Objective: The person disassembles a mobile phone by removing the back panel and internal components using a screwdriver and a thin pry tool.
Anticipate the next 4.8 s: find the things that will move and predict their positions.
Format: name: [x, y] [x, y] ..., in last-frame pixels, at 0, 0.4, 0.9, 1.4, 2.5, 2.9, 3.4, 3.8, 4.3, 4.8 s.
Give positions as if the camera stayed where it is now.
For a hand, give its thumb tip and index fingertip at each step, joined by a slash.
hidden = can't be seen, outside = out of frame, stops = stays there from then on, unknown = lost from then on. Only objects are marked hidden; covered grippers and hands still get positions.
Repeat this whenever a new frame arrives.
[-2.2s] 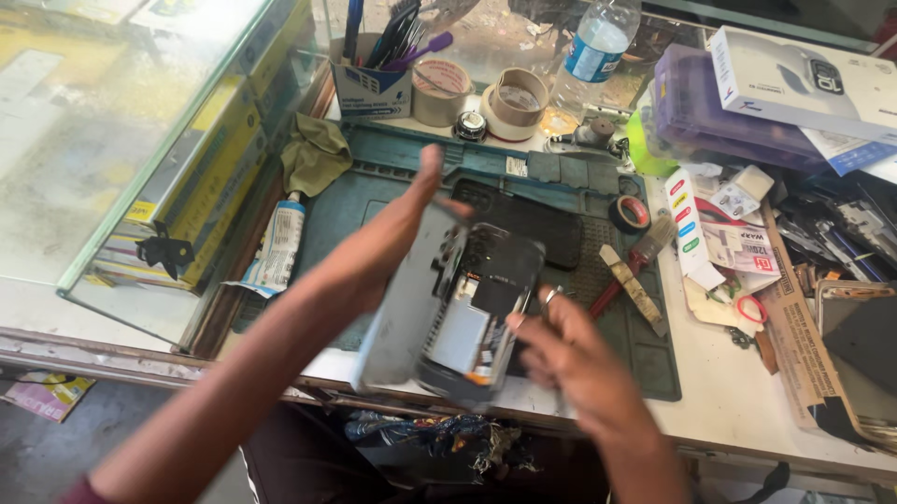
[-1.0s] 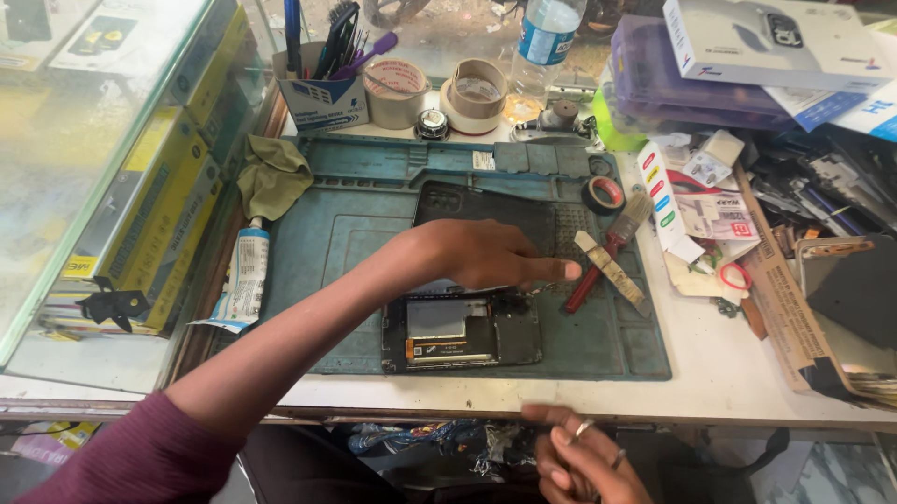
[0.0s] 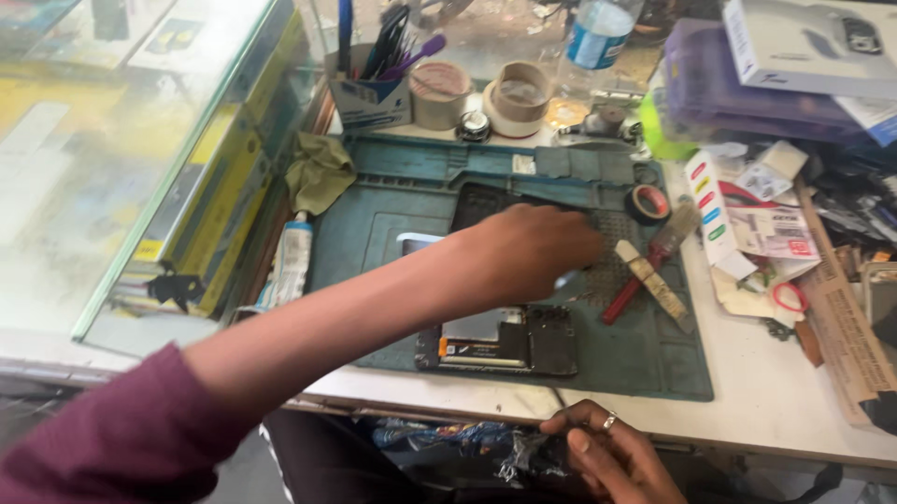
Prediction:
thin metal pry tool: [562, 402] [556, 415] [625, 400] [688, 350] [683, 318] [679, 319] [688, 320] [681, 315] stops
gray precision screwdriver: hidden hidden hidden hidden hidden hidden hidden [554, 124] [604, 379] [635, 338]
left hand: [560, 271]/[582, 263] [562, 272]/[587, 274] [520, 269]/[571, 234] [528, 279]/[558, 200] [344, 7]/outside [376, 48]/[388, 43] [376, 19]/[376, 26] [512, 91]/[522, 95] [556, 393]/[534, 405] [448, 363]/[440, 342]
right hand: [574, 434]/[555, 423] [562, 438]/[545, 433] [615, 422]/[601, 373] [661, 363]/[645, 338] [680, 358]/[666, 327] [672, 346]/[666, 330] [689, 351]/[674, 326] [649, 356]/[651, 334] [638, 374]/[632, 337] [642, 352]/[653, 271]

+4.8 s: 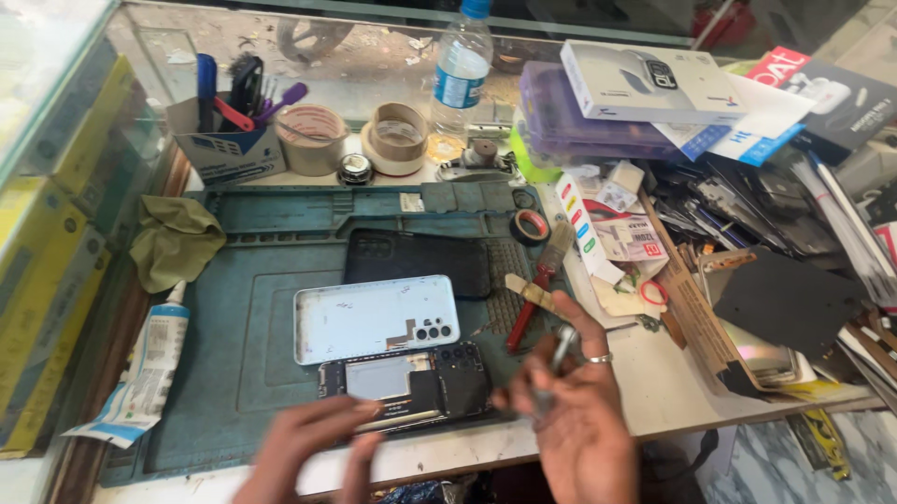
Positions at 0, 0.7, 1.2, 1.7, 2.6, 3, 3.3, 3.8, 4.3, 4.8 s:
gray precision screwdriver: [554, 367] [578, 416] [571, 431] [573, 444] [558, 452] [561, 418] [547, 339] [510, 327] [497, 336] [486, 328]
left hand: [375, 434]/[363, 413] [255, 442]/[241, 408] [295, 380]/[280, 346] [242, 428]/[223, 390] [268, 423]/[241, 383] [287, 433]/[256, 394] [399, 401]/[371, 366] [401, 392]/[380, 362] [421, 405]/[381, 359] [444, 430]/[388, 351]
right hand: [563, 381]/[557, 297] [526, 400]/[516, 374] [522, 417]/[513, 400] [523, 432]/[512, 416] [511, 441]/[509, 419] [548, 420]/[547, 353] [527, 358]/[584, 297] [484, 342]/[533, 288] [478, 341]/[518, 297] [472, 337]/[510, 297]

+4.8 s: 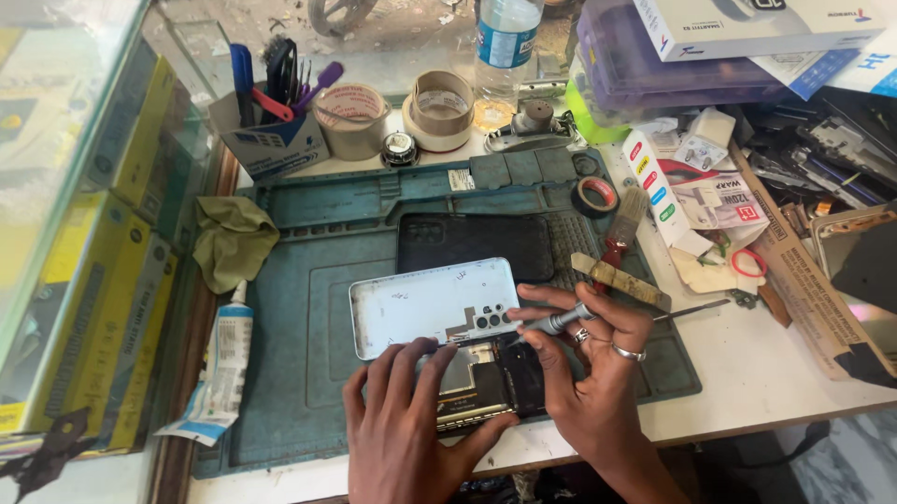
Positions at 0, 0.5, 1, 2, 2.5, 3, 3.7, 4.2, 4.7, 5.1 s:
light blue phone back panel: [435, 307] [435, 307] [435, 307] [435, 307] [435, 307] [458, 299] [460, 307] [460, 307] [467, 304] [467, 303]
gray precision screwdriver: [551, 323] [529, 315] [522, 310] [510, 311] [513, 310] [518, 311] [514, 317] [532, 304] [581, 303] [553, 343]
left hand: [508, 429]/[444, 346] [508, 420]/[438, 347] [509, 422]/[438, 343] [508, 421]/[438, 340] [508, 420]/[431, 335] [502, 419]/[444, 348] [486, 409]/[437, 354] [475, 397]/[441, 353] [457, 331]/[451, 325] [428, 330]/[421, 295]
right hand: [534, 332]/[579, 290] [515, 328]/[549, 287] [506, 323]/[537, 283] [499, 333]/[513, 289] [494, 343]/[526, 273] [511, 324]/[523, 276] [553, 320]/[514, 276] [525, 316]/[546, 249] [568, 320]/[612, 257] [547, 360]/[570, 294]

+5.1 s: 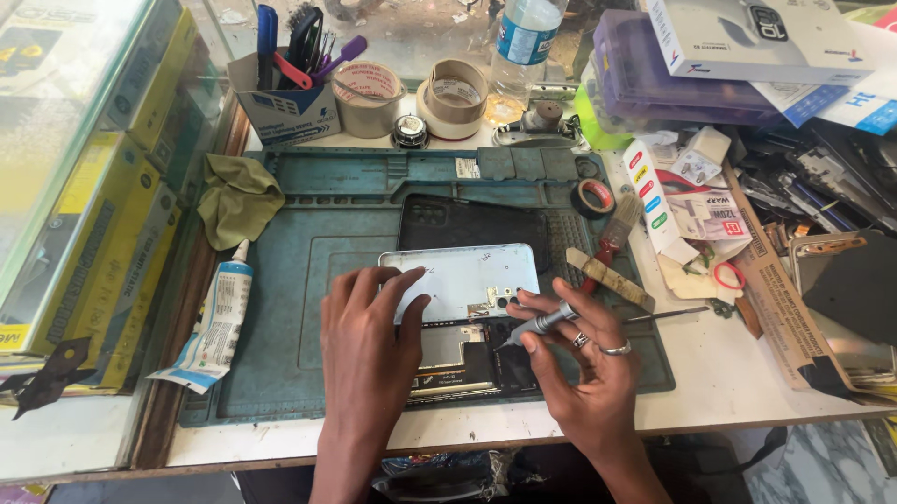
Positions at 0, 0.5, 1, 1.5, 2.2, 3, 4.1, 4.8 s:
gray precision screwdriver: [538, 325] [514, 331] [504, 328] [510, 319] [517, 331] [538, 325] [574, 314] [578, 309]
left hand: [422, 303]/[418, 269] [424, 306]/[419, 275] [432, 306]/[418, 277] [434, 305]/[416, 278] [426, 303]/[408, 285] [467, 349]/[458, 329] [467, 345]/[461, 334] [418, 310]/[414, 287]
right hand: [531, 340]/[559, 280] [494, 345]/[507, 305] [510, 336]/[507, 300] [483, 339]/[508, 280] [504, 352]/[527, 292] [539, 333]/[565, 273] [582, 323]/[628, 273] [565, 321]/[592, 280]

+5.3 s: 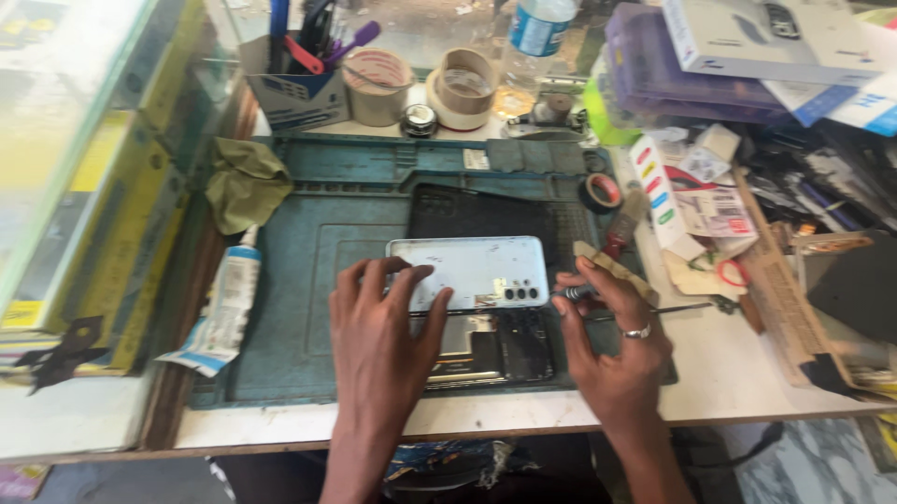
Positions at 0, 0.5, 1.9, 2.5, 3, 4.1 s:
gray precision screwdriver: [575, 294] [573, 287] [577, 286] [575, 289] [566, 298] [593, 291]
left hand: [447, 295]/[427, 271] [446, 292]/[425, 268] [450, 299]/[428, 270] [452, 311]/[436, 272] [451, 313]/[436, 274] [456, 304]/[437, 272]
right hand: [561, 299]/[587, 260] [550, 284]/[571, 248] [552, 282]/[552, 245] [561, 289]/[563, 232] [593, 312]/[555, 242] [594, 290]/[614, 215]

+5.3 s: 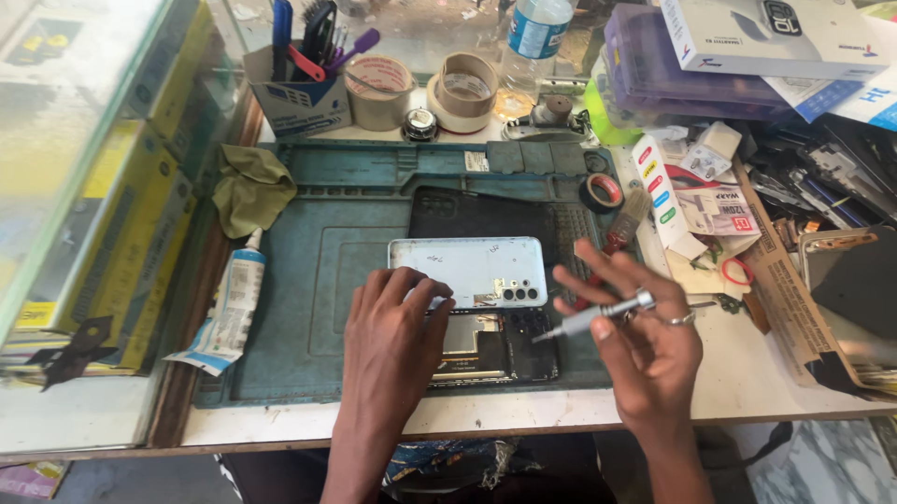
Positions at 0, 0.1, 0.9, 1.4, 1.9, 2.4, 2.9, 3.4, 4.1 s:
gray precision screwdriver: [593, 316] [587, 342] [551, 355] [547, 355] [547, 357] [538, 360] [536, 354] [529, 355] [529, 366]
right hand: [596, 319]/[617, 256] [584, 344]/[593, 281] [545, 365]/[546, 305] [540, 365]/[533, 315] [540, 366]/[535, 319] [522, 366]/[524, 322] [528, 368]/[516, 306] [506, 374]/[514, 315] [530, 382]/[502, 342]

